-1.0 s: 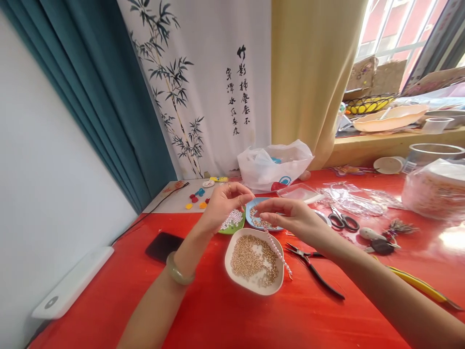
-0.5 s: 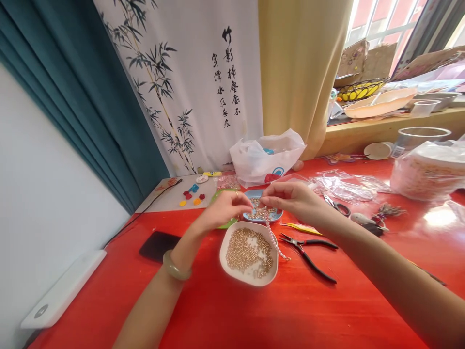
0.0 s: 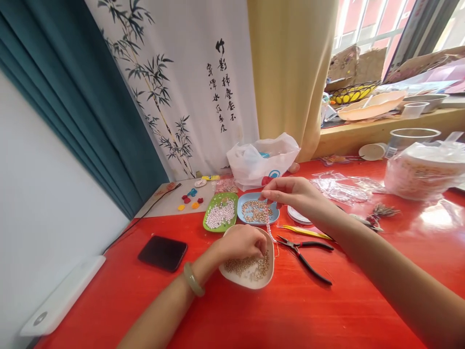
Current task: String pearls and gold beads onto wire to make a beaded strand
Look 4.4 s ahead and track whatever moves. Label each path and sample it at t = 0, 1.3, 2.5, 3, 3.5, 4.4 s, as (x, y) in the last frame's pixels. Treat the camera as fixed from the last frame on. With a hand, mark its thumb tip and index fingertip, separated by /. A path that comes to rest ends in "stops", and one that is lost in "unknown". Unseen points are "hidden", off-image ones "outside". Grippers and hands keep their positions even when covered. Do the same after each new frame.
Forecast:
pearl and gold bead strand on wire: (269, 228) (262, 255) (261, 255) (262, 238) (263, 239) (258, 253)
left hand: (262, 257)/(265, 256) (242, 196)/(241, 200) (237, 192)/(239, 189) (225, 218)/(227, 216) (230, 221)/(231, 218) (237, 199)/(235, 194)
right hand: (262, 193)/(263, 200) (247, 220)/(254, 232) (244, 212)/(250, 222) (249, 205)/(255, 213) (249, 206)/(254, 214) (239, 217)/(245, 230)

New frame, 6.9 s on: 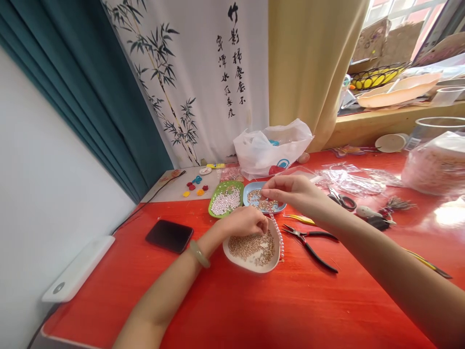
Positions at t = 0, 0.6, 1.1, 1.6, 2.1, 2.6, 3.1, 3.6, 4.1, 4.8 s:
pearl and gold bead strand on wire: (279, 234) (279, 232) (280, 232) (279, 232) (279, 232) (279, 232) (279, 232) (278, 231) (279, 231) (285, 215)
left hand: (263, 233)/(267, 235) (261, 240)/(261, 238) (262, 216)/(262, 216) (253, 185)/(251, 183) (251, 181)/(251, 183) (251, 181)/(251, 184) (250, 180)/(251, 182) (250, 182)/(252, 183) (245, 179)/(245, 182) (252, 207)/(253, 205)
right hand: (262, 192)/(265, 199) (263, 192)/(265, 199) (263, 192)/(265, 199) (264, 198)/(267, 206) (264, 197)/(266, 206) (264, 197)/(268, 206) (264, 197)/(267, 206) (263, 196)/(265, 205) (262, 190)/(266, 198) (275, 179)/(276, 188)

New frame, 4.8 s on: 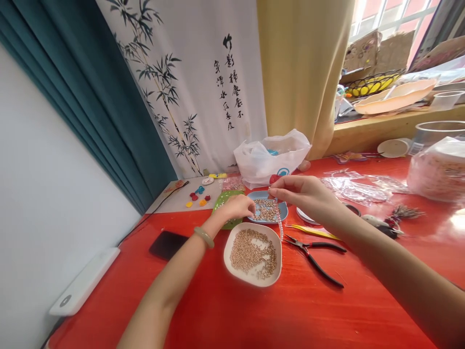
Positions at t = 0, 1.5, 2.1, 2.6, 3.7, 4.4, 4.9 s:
left hand: (253, 217)/(254, 215) (254, 191)/(252, 191) (257, 197)/(258, 195) (255, 201)/(258, 199) (255, 201)/(255, 200) (255, 195)/(254, 194) (255, 189)/(253, 189)
right hand: (269, 191)/(271, 200) (268, 199)/(269, 208) (270, 195)/(271, 203) (271, 194)/(271, 203) (269, 195)/(271, 203) (268, 197)/(270, 205) (267, 200)/(269, 208)

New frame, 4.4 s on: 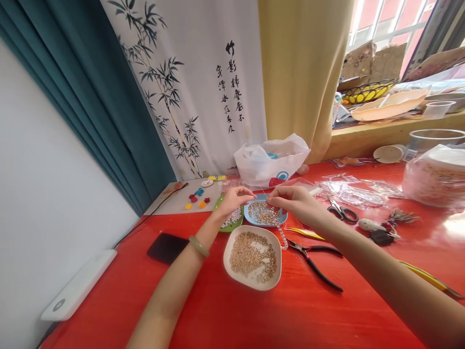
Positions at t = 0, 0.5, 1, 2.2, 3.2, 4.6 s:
pearl and gold bead strand on wire: (281, 233) (280, 234) (277, 234) (278, 235) (278, 230) (272, 223)
left hand: (255, 198)/(254, 197) (255, 192)/(254, 191) (254, 186)/(249, 187) (255, 187)/(251, 188) (256, 191)/(255, 189) (272, 201)/(272, 203)
right hand: (268, 200)/(270, 208) (268, 203)/(269, 211) (267, 206)/(267, 214) (267, 206)/(267, 214) (265, 201)/(267, 208) (280, 180)/(278, 190)

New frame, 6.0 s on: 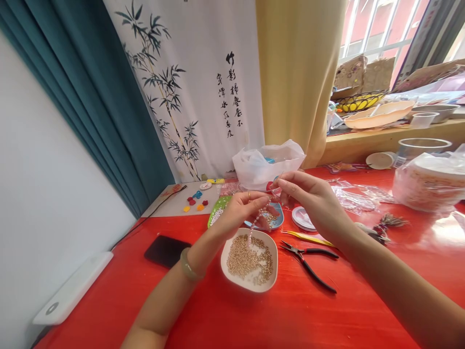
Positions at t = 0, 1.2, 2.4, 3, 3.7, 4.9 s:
pearl and gold bead strand on wire: (254, 224) (263, 219) (289, 215) (286, 216) (284, 219) (287, 215)
left hand: (268, 198)/(277, 199) (264, 196)/(264, 198) (249, 220)/(247, 222) (236, 229)/(234, 231) (252, 216)/(254, 217) (273, 215)/(273, 215)
right hand: (279, 182)/(278, 189) (268, 195)/(268, 200) (291, 180)/(290, 186) (288, 182)/(288, 189) stops

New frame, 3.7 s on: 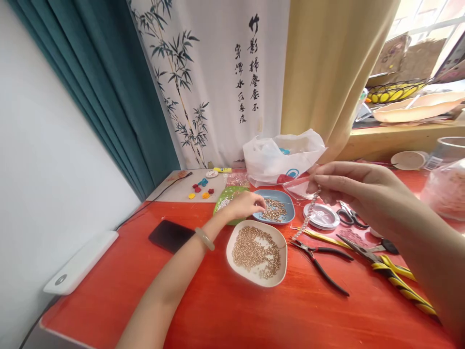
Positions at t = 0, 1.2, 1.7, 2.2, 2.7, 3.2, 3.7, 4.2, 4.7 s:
pearl and gold bead strand on wire: (307, 217) (313, 213) (301, 205) (273, 222) (271, 239) stops
left hand: (262, 209)/(263, 211) (284, 209)/(284, 210) (259, 211)/(256, 207) (263, 213)/(261, 212) (267, 219)/(267, 221) stops
right hand: (314, 177)/(312, 185) (318, 176)/(315, 184) (308, 174)/(304, 179) (284, 221)/(284, 231) (271, 241)/(276, 254) stops

